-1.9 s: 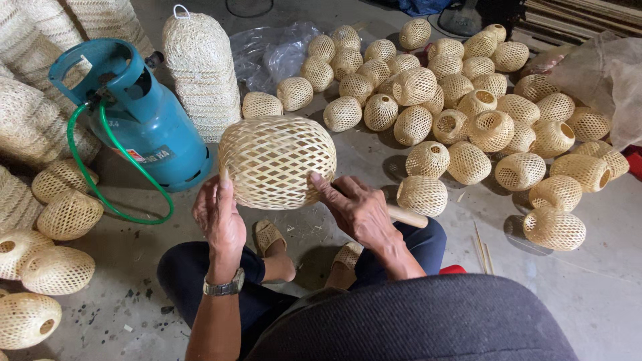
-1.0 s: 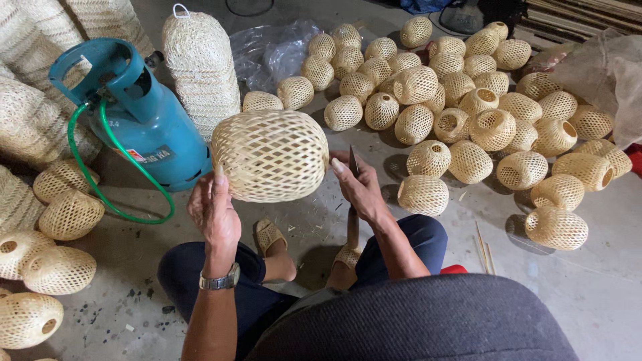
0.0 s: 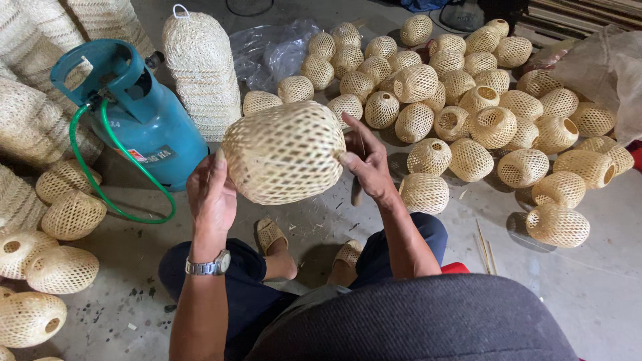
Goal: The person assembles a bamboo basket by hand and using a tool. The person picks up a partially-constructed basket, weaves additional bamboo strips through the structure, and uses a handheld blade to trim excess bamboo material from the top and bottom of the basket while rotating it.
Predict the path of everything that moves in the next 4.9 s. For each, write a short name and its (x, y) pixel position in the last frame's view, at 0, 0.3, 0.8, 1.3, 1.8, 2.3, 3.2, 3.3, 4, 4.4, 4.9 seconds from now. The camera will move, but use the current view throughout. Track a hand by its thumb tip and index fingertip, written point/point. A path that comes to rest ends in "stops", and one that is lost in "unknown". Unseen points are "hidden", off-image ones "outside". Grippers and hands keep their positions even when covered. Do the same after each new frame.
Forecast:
woven bamboo basket: (284, 151) (286, 144) (284, 134) (286, 144) (296, 151) (257, 128) (179, 340) (109, 350) hidden hidden hidden
knife with wooden handle: (357, 172) (363, 169) (360, 171) (359, 178) (364, 181) (362, 187) hidden hidden hidden hidden (312, 174)
left hand: (220, 160)/(227, 151) (236, 173)/(234, 173) (251, 176)/(243, 162) (241, 168)/(240, 159) (248, 182)/(248, 166) (241, 177)/(229, 162) (172, 334)/(174, 347) (100, 348)/outside (197, 215)/(181, 204) (242, 211)/(226, 195) (126, 337)/(101, 335)
right hand: (341, 156)/(347, 115) (337, 160)/(343, 115) (334, 160)/(345, 113) (330, 178)/(343, 128) (343, 171)/(349, 131) (346, 165)/(354, 140) (315, 203)/(314, 205) (311, 200)/(309, 202) (305, 193)/(305, 193) (308, 190)/(309, 188) (293, 180)/(296, 174)

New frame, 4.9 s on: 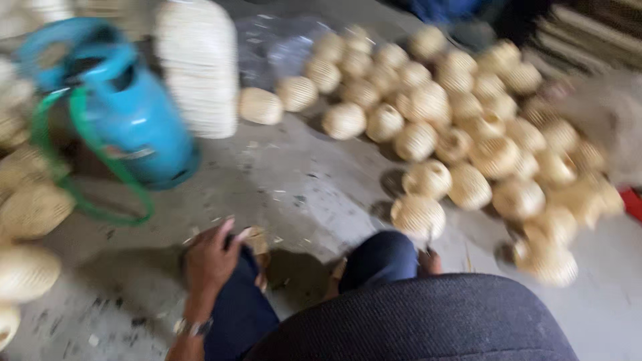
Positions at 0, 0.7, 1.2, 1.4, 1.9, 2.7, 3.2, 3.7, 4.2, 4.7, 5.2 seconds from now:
woven bamboo basket: (417, 217) (417, 217) (417, 217) (430, 244) (431, 259) (480, 231) (484, 210) (486, 212) (487, 218) (504, 218) (518, 229)
knife with wooden handle: (428, 244) (388, 186) (443, 232) (455, 261) (458, 281) (525, 267) (538, 256) (537, 257) (542, 256) (566, 270) (561, 275)
left hand: (240, 235)/(231, 219) (208, 283)/(193, 275) (266, 295)/(255, 284) (272, 299)/(262, 287) (247, 290)/(236, 275) (350, 252)/(348, 229) (418, 197)/(421, 180) (436, 203)/(438, 198) (441, 211)/(442, 198) (461, 224)/(461, 193) (496, 258)/(508, 242)
right hand: (410, 234)/(413, 231) (379, 185)/(386, 184) (433, 220)/(436, 220) (445, 243)/(447, 246) (433, 268)/(453, 270) (484, 275)/(528, 256) (492, 259)/(537, 223) (512, 251)/(533, 229) (515, 248)/(530, 233) (530, 259)/(551, 242) (521, 263)/(547, 247)

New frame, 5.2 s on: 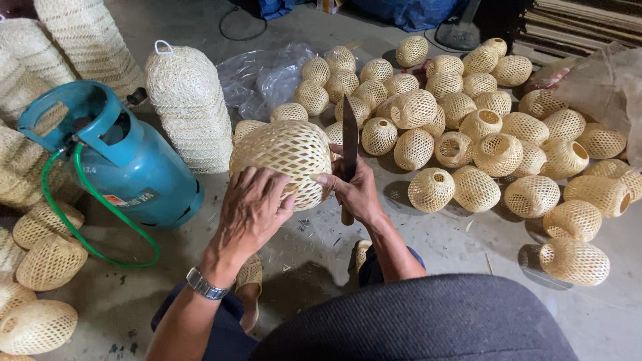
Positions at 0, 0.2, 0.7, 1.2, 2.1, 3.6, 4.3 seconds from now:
woven bamboo basket: (281, 162) (284, 162) (285, 165) (287, 162) (287, 163) (293, 150) (279, 153)
knife with wooden handle: (349, 160) (350, 159) (351, 161) (355, 157) (359, 156) (370, 150) (359, 154)
left hand: (292, 196)/(285, 178) (293, 196)/(286, 177) (293, 194)/(285, 182) (287, 187)/(277, 171) (276, 195)/(261, 176) (217, 159)/(221, 146) (235, 177)/(233, 160)
right hand: (318, 177)/(329, 147) (321, 177)/(331, 147) (320, 179)/(329, 148) (324, 173)/(333, 145) (337, 163)/(337, 146) (345, 163)/(349, 135) (340, 164)/(340, 139)

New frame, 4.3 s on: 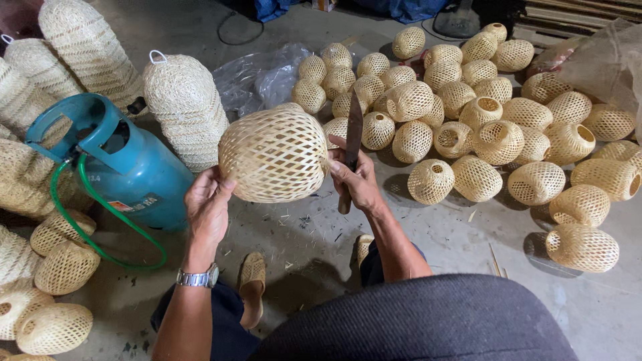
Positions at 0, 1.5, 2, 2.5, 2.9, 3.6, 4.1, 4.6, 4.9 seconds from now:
woven bamboo basket: (273, 155) (271, 161) (270, 164) (268, 164) (248, 147) (227, 137) (231, 140) stops
knife with wooden handle: (351, 152) (350, 180) (346, 177) (328, 192) (361, 158) (325, 170) (316, 182) stops
left hand: (230, 181)/(229, 165) (231, 188)/(217, 161) (232, 189)/(218, 162) (238, 189)/(223, 163) (221, 185)/(208, 169) (223, 191)/(198, 180) (230, 194)/(204, 182) (235, 196)/(207, 185) (236, 196)/(208, 185)
right hand: (332, 163)/(333, 138) (312, 209)/(322, 171) (313, 209)/(318, 176) (307, 216)/(309, 182) (351, 158)/(342, 138) (315, 181)/(318, 149) (304, 191)/(321, 144) (306, 188)/(317, 143) (306, 188)/(315, 144)

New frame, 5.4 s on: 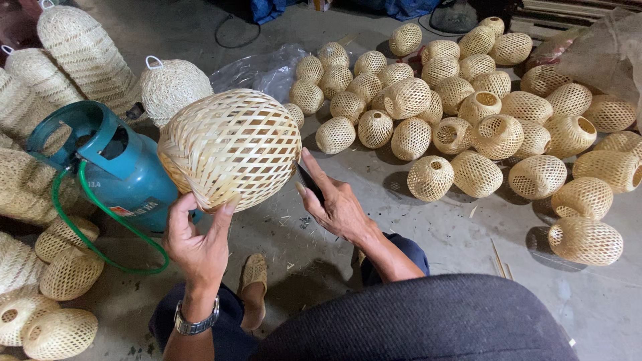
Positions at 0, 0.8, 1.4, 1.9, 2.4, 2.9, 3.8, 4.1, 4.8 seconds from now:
woven bamboo basket: (230, 149) (241, 168) (236, 163) (245, 168) (254, 181) (250, 163) (258, 174) stops
knife with wooden handle: (312, 186) (313, 190) (350, 192) (325, 188) (317, 192) (335, 190) (318, 196) (312, 202) (309, 198)
left hand: (230, 203)/(205, 191) (204, 197)/(194, 181) (195, 205)/(183, 182) (212, 204)/(202, 185) (212, 203)/(205, 186) (220, 205)/(206, 183) (241, 182)/(232, 161) (251, 177)/(243, 163) (254, 175)/(247, 163)
right hand: (303, 191)/(308, 148) (306, 189)/(300, 164) (341, 149)/(343, 130) (300, 200)/(301, 175) (298, 213)/(300, 187) (312, 175)/(312, 152) (301, 204)/(294, 185) (309, 208)/(296, 187) (309, 207)/(300, 187)

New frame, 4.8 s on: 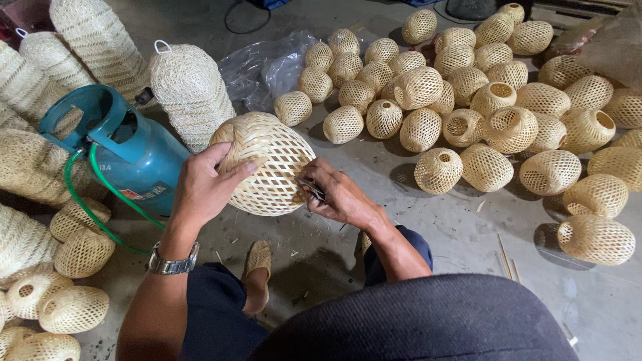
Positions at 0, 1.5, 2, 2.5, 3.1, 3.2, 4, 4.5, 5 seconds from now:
woven bamboo basket: (262, 164) (273, 148) (269, 140) (268, 139) (265, 140) (265, 139) (263, 151) (260, 155) (266, 156)
knife with wooden handle: (313, 189) (330, 173) (349, 172) (349, 172) (333, 175) (333, 176) (326, 179) (323, 184) (328, 195)
left hand: (257, 164)/(249, 152) (246, 168)/(245, 156) (236, 179)/(234, 163) (234, 171)/(226, 154) (242, 176)/(233, 164) (241, 175)/(232, 163) (243, 180)/(235, 164) (240, 183)/(234, 171) (250, 188)/(242, 171)
right hand: (313, 198)/(304, 177) (307, 182)/(311, 156) (329, 160)/(323, 137) (317, 172)/(324, 136) (304, 183)/(313, 158) (303, 183)/(312, 160) (315, 177)/(320, 161) (317, 185)/(319, 167) (312, 187)/(312, 176)

